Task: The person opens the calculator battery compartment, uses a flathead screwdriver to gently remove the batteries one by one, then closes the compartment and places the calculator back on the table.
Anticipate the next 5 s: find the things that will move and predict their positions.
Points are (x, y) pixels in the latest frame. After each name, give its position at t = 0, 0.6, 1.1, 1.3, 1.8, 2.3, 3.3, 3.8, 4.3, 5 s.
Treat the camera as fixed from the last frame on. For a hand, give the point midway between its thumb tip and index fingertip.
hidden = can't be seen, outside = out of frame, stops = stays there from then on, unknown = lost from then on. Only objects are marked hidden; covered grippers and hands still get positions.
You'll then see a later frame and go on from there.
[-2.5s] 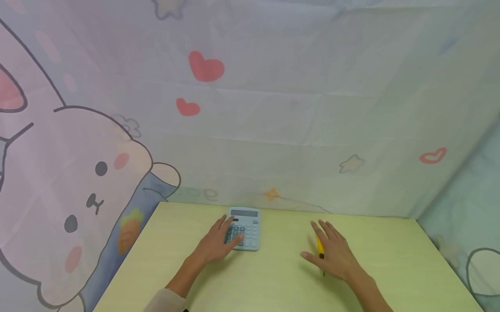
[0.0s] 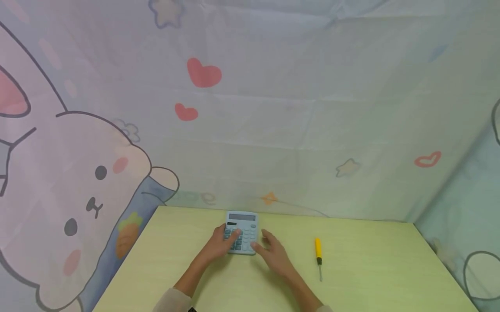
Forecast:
light blue calculator: (242, 232) (242, 233) (241, 232) (241, 232) (241, 233) (241, 232) (249, 230) (258, 233) (264, 238) (267, 243)
left hand: (234, 222) (235, 225) (233, 223) (232, 222) (231, 222) (231, 222) (235, 218) (243, 218) (246, 221) (249, 223)
right hand: (256, 231) (254, 230) (254, 231) (255, 231) (257, 230) (256, 229) (268, 222) (275, 222) (280, 226) (282, 229)

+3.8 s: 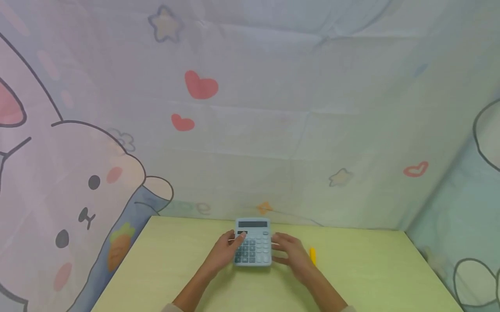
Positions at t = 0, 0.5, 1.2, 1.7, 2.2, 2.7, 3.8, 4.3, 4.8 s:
light blue calculator: (253, 242) (259, 247) (263, 252) (263, 252) (266, 249) (267, 248) (268, 244) stops
left hand: (238, 227) (242, 229) (245, 232) (247, 231) (249, 229) (250, 226) (251, 221) stops
right hand: (271, 231) (276, 235) (277, 238) (278, 236) (279, 234) (279, 233) (284, 227) stops

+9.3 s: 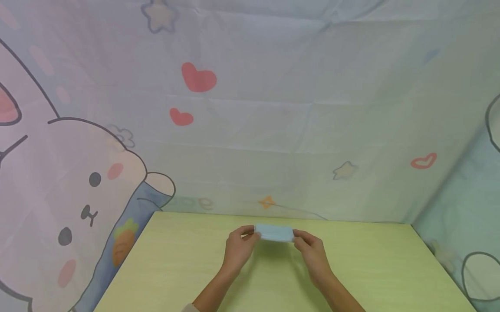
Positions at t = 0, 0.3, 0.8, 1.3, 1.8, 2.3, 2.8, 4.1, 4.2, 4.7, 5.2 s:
light blue calculator: (274, 233) (274, 234) (274, 237) (274, 238) (274, 241) (274, 244) (273, 248) (275, 253) stops
left hand: (256, 225) (256, 227) (256, 229) (255, 229) (257, 231) (256, 233) (256, 236) (257, 242) stops
right hand: (288, 229) (288, 231) (287, 232) (287, 234) (288, 236) (287, 239) (285, 243) (288, 244) stops

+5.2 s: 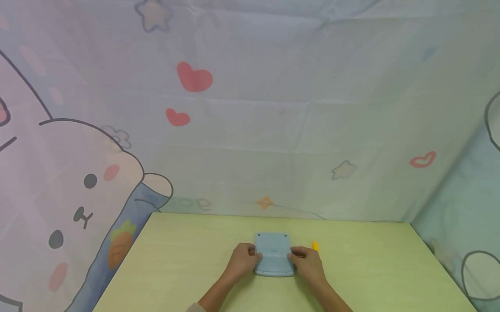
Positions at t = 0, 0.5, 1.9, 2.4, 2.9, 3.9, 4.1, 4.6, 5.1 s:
left hand: (257, 247) (256, 249) (256, 246) (256, 250) (258, 248) (264, 248) (265, 246) (268, 247) (268, 249)
right hand: (287, 247) (286, 247) (287, 246) (287, 247) (285, 244) (277, 248) (275, 249) stops

